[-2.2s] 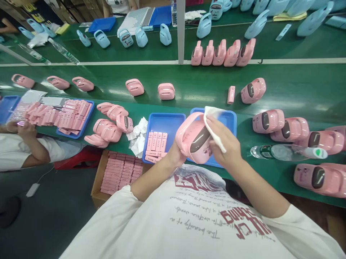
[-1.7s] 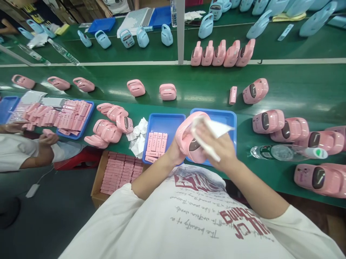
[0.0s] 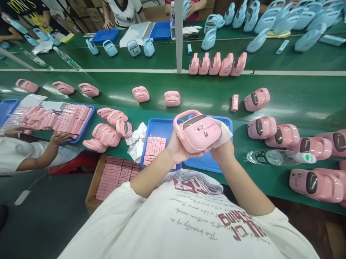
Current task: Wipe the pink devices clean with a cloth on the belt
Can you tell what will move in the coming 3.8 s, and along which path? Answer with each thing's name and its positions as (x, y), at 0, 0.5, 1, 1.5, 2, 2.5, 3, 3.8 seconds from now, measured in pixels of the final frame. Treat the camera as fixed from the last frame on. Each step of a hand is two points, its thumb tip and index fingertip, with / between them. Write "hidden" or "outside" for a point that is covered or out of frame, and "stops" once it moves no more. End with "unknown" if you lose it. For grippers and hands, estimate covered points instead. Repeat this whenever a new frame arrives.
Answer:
pink toy speaker with handle: (198, 132) (202, 136) (200, 128) (234, 127) (242, 133) (244, 132) (248, 132) (248, 132)
pink toy speaker with handle: (172, 99) (172, 99) (172, 99) (172, 99) (177, 96) (185, 102) (206, 127) (196, 135)
white wiping cloth: (223, 134) (223, 126) (215, 127) (241, 131) (248, 139) (239, 128) (215, 135) (222, 145)
left hand: (182, 122)/(204, 129) (191, 128)/(211, 140) (186, 124)/(198, 128) (198, 123)/(194, 117) (174, 95)/(172, 95) (177, 100)/(179, 99) (201, 131)/(199, 129) (183, 127)/(190, 130)
right hand: (221, 127)/(207, 116) (207, 117)/(196, 124) (214, 123)/(210, 119) (237, 128)/(242, 128) (246, 132)/(253, 132) (254, 123)/(242, 121) (212, 131)/(208, 128) (252, 135)/(229, 135)

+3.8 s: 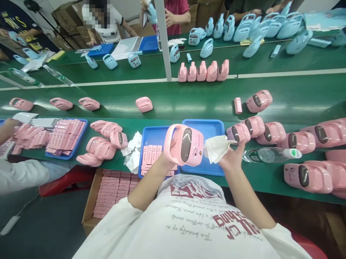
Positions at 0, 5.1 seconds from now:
white wiping cloth: (216, 148) (193, 145)
right hand: (242, 137)/(221, 138) (197, 174)/(187, 153)

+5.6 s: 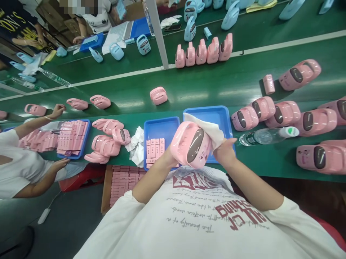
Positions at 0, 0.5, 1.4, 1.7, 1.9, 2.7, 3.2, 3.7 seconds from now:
pink toy speaker with handle: (191, 145) (196, 153) (196, 145) (193, 132) (186, 125) (190, 120) (194, 127) (191, 131)
white wiping cloth: (208, 129) (201, 135) (212, 132) (223, 124) (201, 128) (202, 122) (217, 119) (215, 130)
left hand: (190, 135)/(197, 134) (196, 136)/(197, 145) (195, 150)/(195, 135) (193, 144)/(184, 122) (190, 136)/(186, 120) (174, 120)/(193, 117) (176, 122)/(198, 124) (181, 123)/(197, 134)
right hand: (230, 141)/(199, 120) (196, 133)/(188, 135) (203, 130)/(196, 131) (220, 133)/(209, 121) (195, 150)/(187, 137) (190, 144)/(199, 132) (218, 118)/(204, 111) (216, 123)/(203, 120)

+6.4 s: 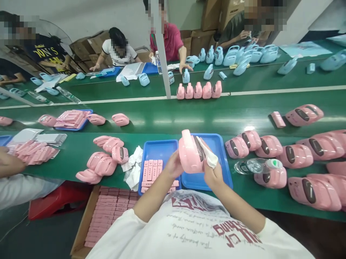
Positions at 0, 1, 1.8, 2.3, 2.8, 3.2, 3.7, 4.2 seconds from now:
pink toy speaker with handle: (191, 153) hidden (196, 175) (200, 165) (197, 161) (197, 160) (196, 150) (198, 158)
white wiping cloth: (209, 153) (200, 164) (216, 153) (227, 150) (221, 160) (210, 169) (196, 166) (219, 148)
right hand: (201, 157)/(195, 142) (198, 184)/(186, 165) (202, 152)/(199, 155) (212, 148)/(206, 147) (215, 168)/(216, 140) (200, 176)/(194, 158) (187, 183)/(183, 168) (218, 156)/(211, 134)

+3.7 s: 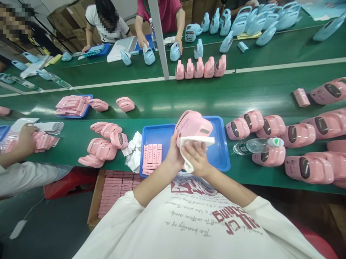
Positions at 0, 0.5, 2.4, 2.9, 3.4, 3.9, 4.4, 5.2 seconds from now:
pink toy speaker with handle: (194, 129) (196, 138) (247, 160) stops
white wiping cloth: (194, 147) (218, 127) (274, 167) (233, 160) (221, 155) (216, 123) (201, 120) (215, 131)
small pink toy microphone: hidden hidden (173, 145) (171, 129) (178, 120) (192, 133) (191, 140) (197, 136)
left hand: (178, 128)/(193, 132) (183, 131)/(198, 138) (171, 136)/(178, 142) (172, 134)/(171, 126) (175, 119)/(179, 118) (181, 119)/(203, 129) (178, 120)/(200, 137) (189, 122)/(205, 133)
right hand: (184, 164)/(180, 150) (217, 135)/(211, 112) (282, 167)/(288, 176) (234, 153)/(232, 157) (231, 146)/(226, 147) (212, 125)/(205, 117) (204, 136)/(194, 116) (212, 140)/(206, 120)

